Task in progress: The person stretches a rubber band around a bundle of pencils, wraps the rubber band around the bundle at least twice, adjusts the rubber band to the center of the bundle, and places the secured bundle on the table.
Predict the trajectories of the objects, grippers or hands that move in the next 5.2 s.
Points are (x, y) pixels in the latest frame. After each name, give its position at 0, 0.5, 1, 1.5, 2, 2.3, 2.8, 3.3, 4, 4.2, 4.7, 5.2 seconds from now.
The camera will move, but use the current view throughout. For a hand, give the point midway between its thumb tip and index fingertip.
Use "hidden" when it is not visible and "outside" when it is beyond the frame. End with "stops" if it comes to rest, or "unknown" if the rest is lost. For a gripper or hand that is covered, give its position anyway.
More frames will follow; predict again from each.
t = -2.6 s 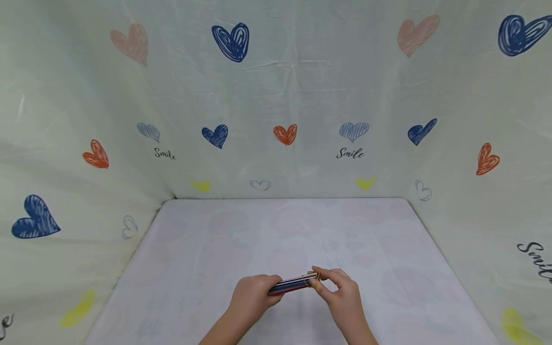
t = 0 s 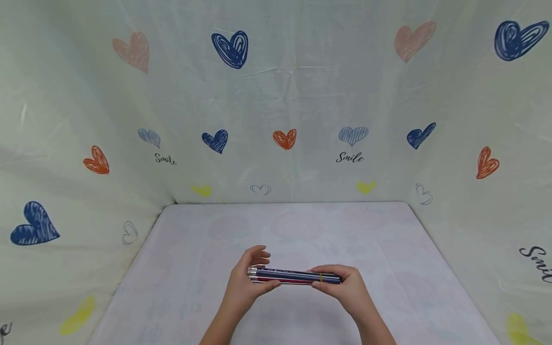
yellow rubber band: (321, 278) (316, 271) (315, 269) (314, 272) (312, 274) (310, 276) (308, 277) (309, 281) (308, 283) (307, 284) (305, 274) (305, 272)
left hand: (272, 268) (274, 267) (275, 279) (272, 279) (280, 280) (278, 281) (275, 282) (278, 284) (283, 286) (281, 288) (281, 280) (280, 277)
right hand: (310, 280) (304, 275) (305, 272) (312, 276) (303, 279) (303, 280) (313, 281) (305, 287) (299, 289) (306, 290) (303, 280) (299, 280)

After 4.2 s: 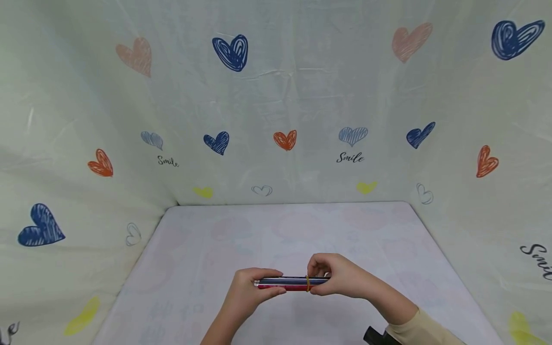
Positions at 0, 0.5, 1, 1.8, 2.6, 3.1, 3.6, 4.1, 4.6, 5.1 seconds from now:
bundle of pencils: (292, 284) (292, 275) (291, 273) (292, 275) (288, 276) (290, 277) (287, 274) (289, 274) (289, 270) (290, 268)
yellow rubber band: (308, 283) (306, 273) (306, 271) (304, 274) (297, 274) (297, 275) (296, 274) (295, 274) (294, 270) (287, 268)
left hand: (283, 287) (282, 279) (281, 277) (287, 279) (282, 279) (284, 280) (274, 274) (272, 273) (271, 269) (263, 264)
right hand: (307, 289) (304, 279) (301, 279) (294, 282) (290, 281) (289, 284) (295, 282) (291, 281) (293, 275) (304, 274)

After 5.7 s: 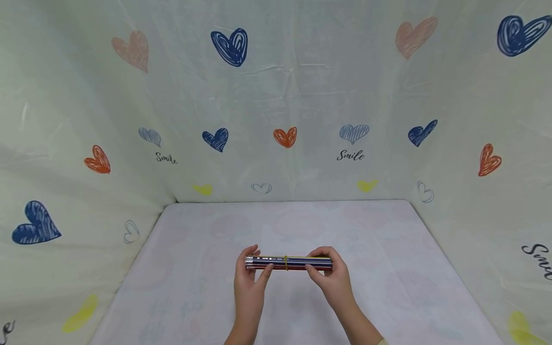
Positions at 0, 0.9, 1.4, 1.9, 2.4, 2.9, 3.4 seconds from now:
bundle of pencils: (289, 263) (294, 260) (297, 254) (297, 253) (297, 259) stops
yellow rubber band: (286, 263) (292, 260) (296, 254) (296, 253) (295, 258) stops
left hand: (261, 258) (263, 258) (266, 252) (271, 256) (271, 265) (273, 270) (274, 270)
right hand: (306, 262) (316, 260) (324, 252) (317, 257) (313, 264) stops

